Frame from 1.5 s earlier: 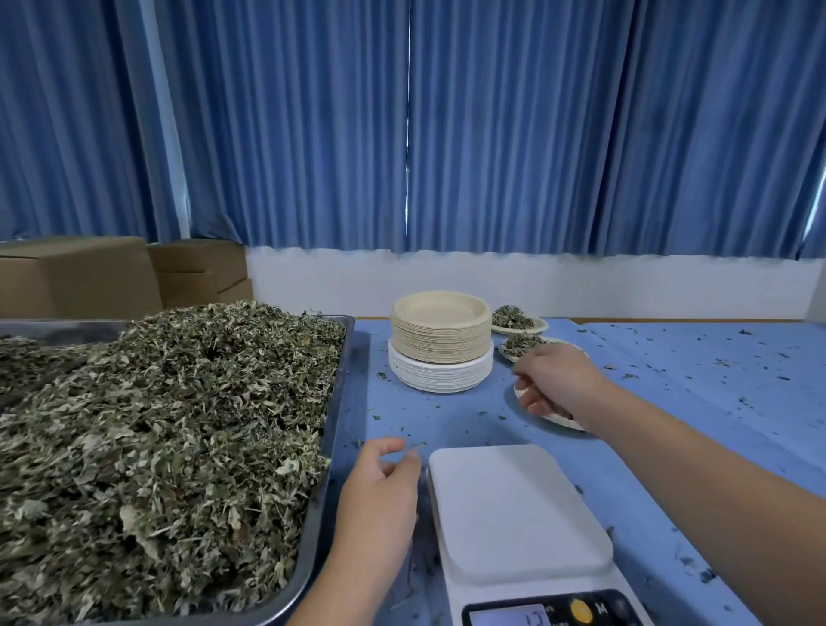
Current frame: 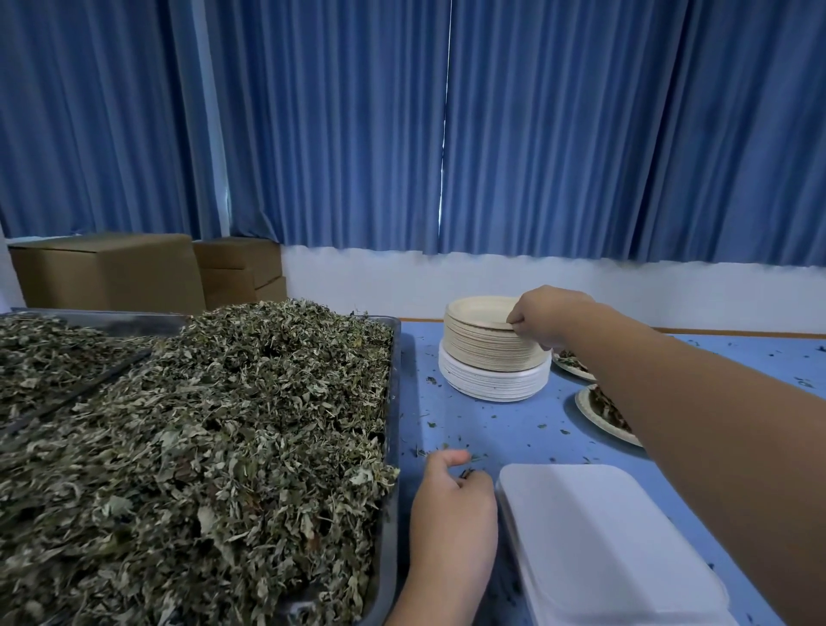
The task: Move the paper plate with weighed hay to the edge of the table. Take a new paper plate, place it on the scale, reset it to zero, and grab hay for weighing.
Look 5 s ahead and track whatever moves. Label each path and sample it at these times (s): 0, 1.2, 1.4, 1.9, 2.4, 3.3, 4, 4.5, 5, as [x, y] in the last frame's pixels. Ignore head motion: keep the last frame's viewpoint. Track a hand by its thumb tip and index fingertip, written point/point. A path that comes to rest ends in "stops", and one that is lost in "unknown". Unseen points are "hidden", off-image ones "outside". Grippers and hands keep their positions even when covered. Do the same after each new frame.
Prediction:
beige paper plate: [493, 312] [492, 314] [491, 310] [504, 301] [525, 315] [596, 507] [588, 510] stops
left hand: [474, 473]/[472, 447] [479, 473]/[466, 446] [478, 474]/[465, 445] [479, 477]/[467, 442] [475, 476]/[471, 442] [457, 458]/[468, 438] [422, 489]/[371, 501] [418, 523]/[361, 520] [413, 518]/[370, 534]
right hand: [536, 321]/[537, 332] [518, 327]/[529, 330] [518, 325]/[529, 326] [531, 297]/[530, 298] [603, 348]/[585, 339] [695, 499]/[671, 488] [715, 476]/[699, 467] [756, 576]/outside outside

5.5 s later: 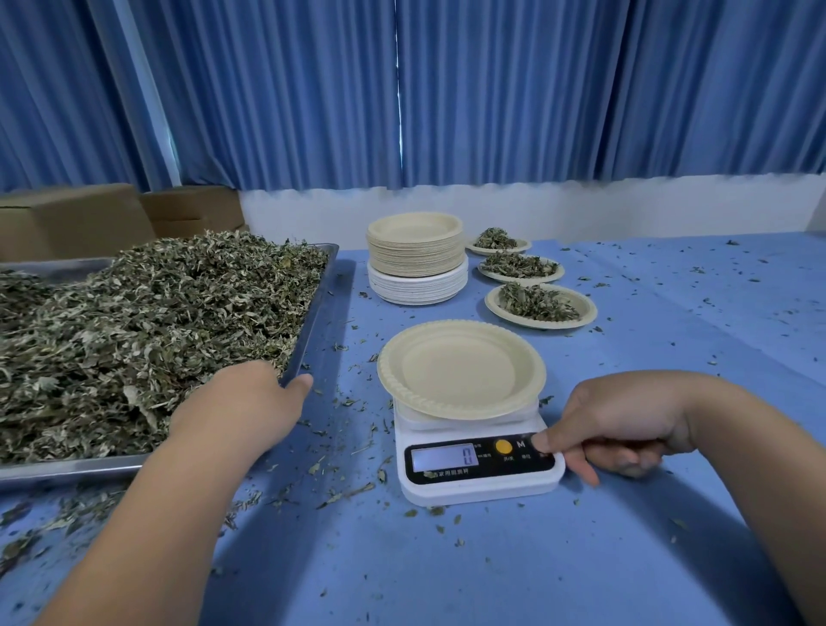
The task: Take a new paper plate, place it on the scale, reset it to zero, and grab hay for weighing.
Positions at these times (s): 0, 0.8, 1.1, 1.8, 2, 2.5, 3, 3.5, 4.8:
handful of hay: hidden [231, 329] [212, 305] [481, 352] [470, 363] stops
left hand: [301, 368]/[263, 408] [261, 303]/[256, 335] [244, 270]/[253, 306] [511, 274]/[495, 299] [509, 288]/[491, 302] [445, 309]/[436, 299] [302, 357]/[251, 362] [317, 364]/[277, 390] [318, 378]/[270, 392]
right hand: [531, 450]/[590, 484] [546, 395]/[604, 419] [542, 397]/[602, 421] [541, 397]/[592, 422] [543, 396]/[586, 423] [543, 397]/[569, 429] [542, 397]/[564, 429] stops

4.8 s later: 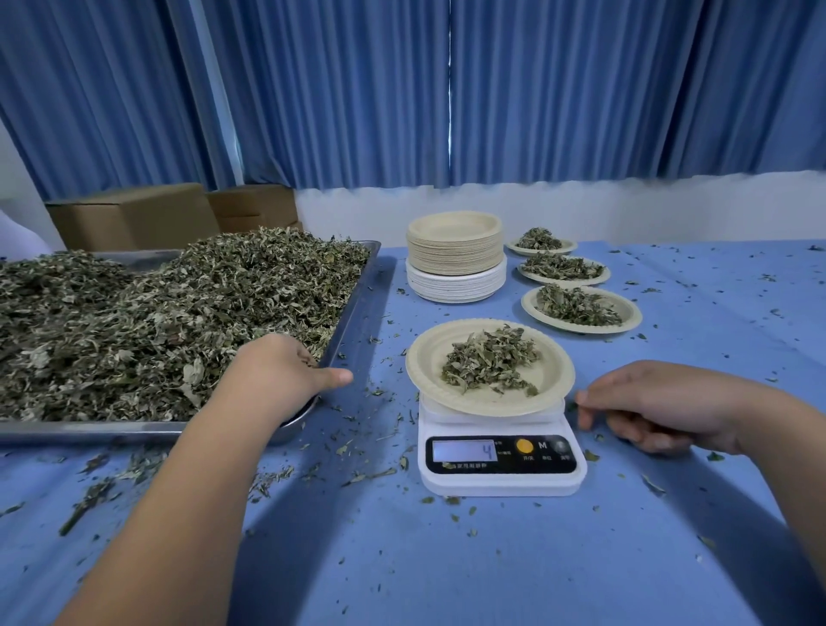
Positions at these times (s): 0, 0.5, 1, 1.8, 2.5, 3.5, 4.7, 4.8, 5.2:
beige paper plate: [490, 367] [490, 367] [490, 367] [490, 367] [490, 367] [490, 367] [488, 368] [489, 367] [515, 351]
handful of hay: hidden [273, 342] [271, 312] [466, 340] [469, 358] [469, 358] hidden hidden hidden
left hand: [350, 367]/[306, 377] [283, 337]/[275, 342] [294, 289]/[287, 332] [493, 256]/[486, 279] [495, 291]/[498, 303] [378, 264]/[352, 325] [417, 324]/[407, 328] [424, 330]/[418, 340] [447, 334]/[441, 328]
right hand: [572, 401]/[589, 435] [571, 401]/[588, 435] [572, 403]/[588, 436] [572, 402]/[588, 435] [572, 403]/[588, 434] [571, 404]/[588, 435] [562, 350]/[564, 371] [561, 350]/[564, 371] [589, 334]/[582, 346]

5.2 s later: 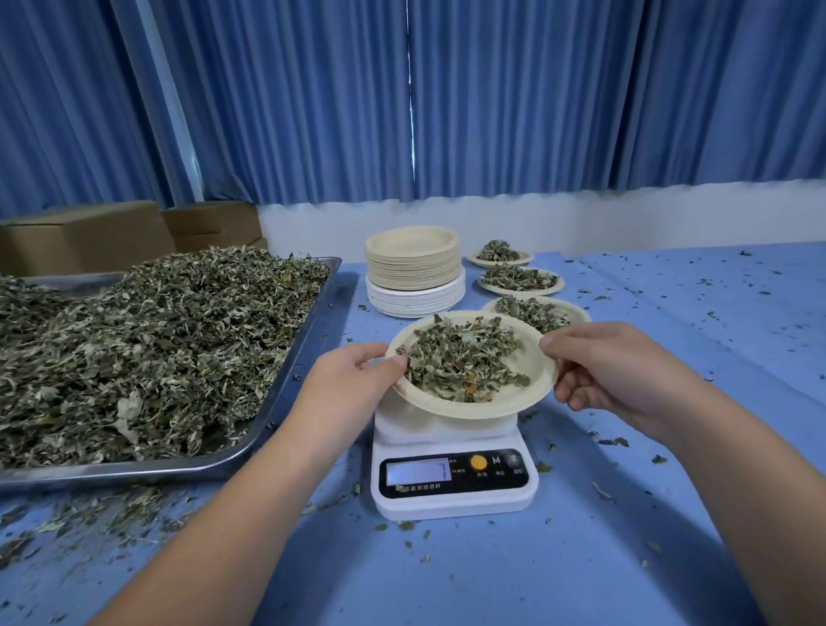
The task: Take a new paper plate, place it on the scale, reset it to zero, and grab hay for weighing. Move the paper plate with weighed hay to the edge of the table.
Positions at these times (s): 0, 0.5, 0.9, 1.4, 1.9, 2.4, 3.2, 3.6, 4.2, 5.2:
beige paper plate: [471, 364] [547, 372] [594, 387] [596, 382] [590, 387] stops
beige paper plate: [412, 243] [412, 243] [412, 243] [412, 243] [412, 243] [412, 243] [403, 241] [402, 227] [419, 284] [445, 387]
left hand: [400, 352]/[396, 345] [379, 331]/[385, 332] [365, 338]/[367, 339] [372, 348]/[372, 348] [372, 354]/[380, 358] [349, 352]/[358, 374] [346, 354]/[359, 364] [346, 354]/[359, 357] [332, 332]/[348, 322] [319, 320]/[318, 311]
right hand: [538, 345]/[532, 357] [616, 350]/[600, 355] [666, 374]/[651, 373] [682, 379]/[685, 382] [632, 322]/[621, 332] [444, 273]/[439, 277] [423, 250]/[419, 258] [420, 222]/[412, 229] [484, 307]/[462, 303] [510, 363]/[491, 352]

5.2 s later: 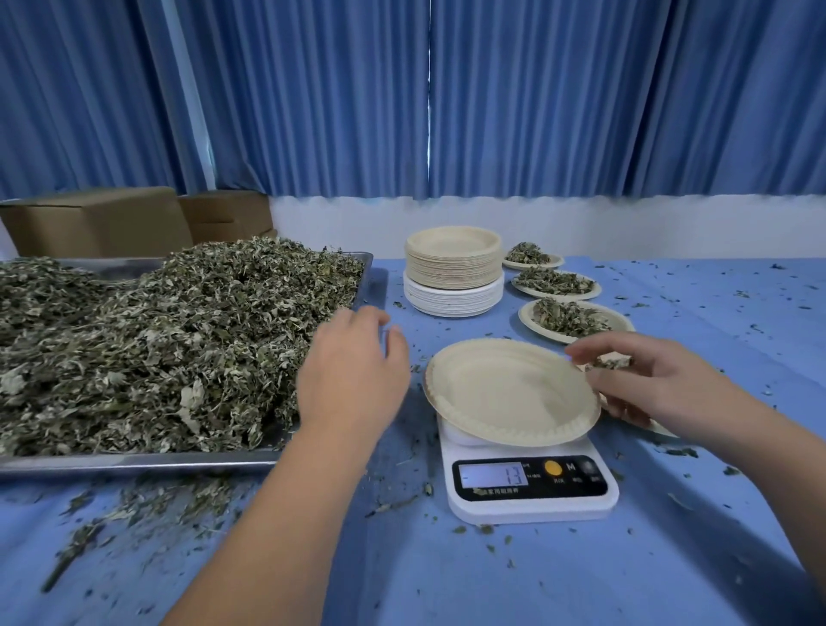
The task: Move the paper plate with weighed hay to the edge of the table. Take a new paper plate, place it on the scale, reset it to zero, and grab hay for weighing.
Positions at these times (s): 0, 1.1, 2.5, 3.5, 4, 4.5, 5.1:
handful of hay: hidden hidden hidden [320, 310] [545, 345] [503, 383] [503, 383]
left hand: [387, 318]/[381, 308] [369, 372]/[324, 369] [354, 372]/[316, 395] [353, 287]/[346, 308] [567, 315]/[545, 317] [537, 340]/[506, 348] [372, 363]/[338, 358]
right hand: [583, 370]/[566, 358] [604, 349]/[590, 355] [609, 350]/[593, 358] [608, 350]/[595, 357] [612, 349]/[599, 350] [611, 353]/[599, 357] [607, 358]/[594, 364]

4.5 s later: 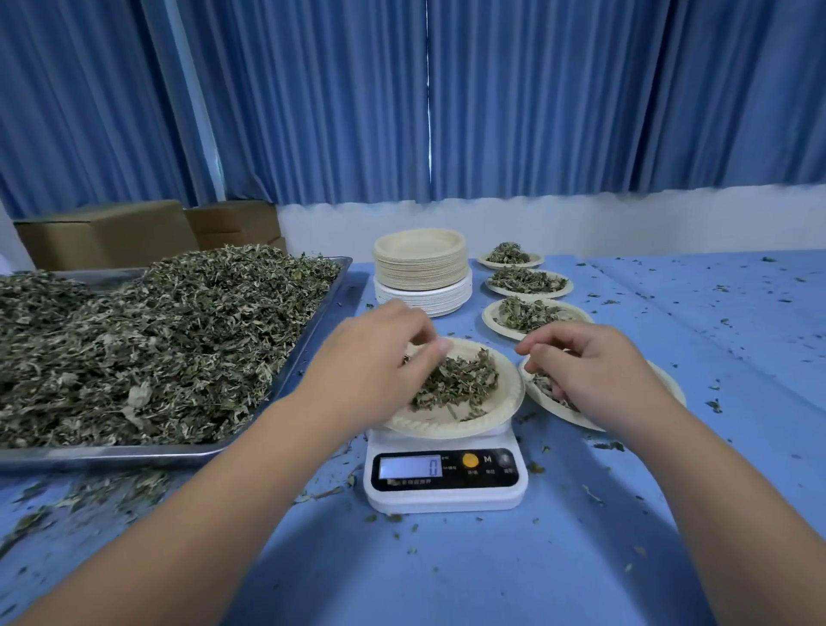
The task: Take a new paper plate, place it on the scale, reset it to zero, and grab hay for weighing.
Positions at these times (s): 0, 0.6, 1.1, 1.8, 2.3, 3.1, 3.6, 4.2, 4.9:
handful of hay: hidden hidden hidden hidden hidden [211, 325] [432, 283] [445, 375] [445, 375]
left hand: [446, 336]/[430, 345] [314, 362]/[291, 358] [306, 364]/[277, 377] [301, 385]/[260, 402] [292, 365]/[256, 401] [240, 297]/[221, 326] [464, 279]/[433, 297] [401, 315]/[395, 311] [304, 370]/[270, 382]
right hand: [534, 348]/[516, 352] [532, 353]/[514, 359] [530, 357]/[511, 363] [530, 356]/[511, 363] [531, 357]/[511, 365] [535, 352]/[514, 358] [530, 355]/[511, 362] [531, 357]/[511, 367] [531, 359]/[506, 366]

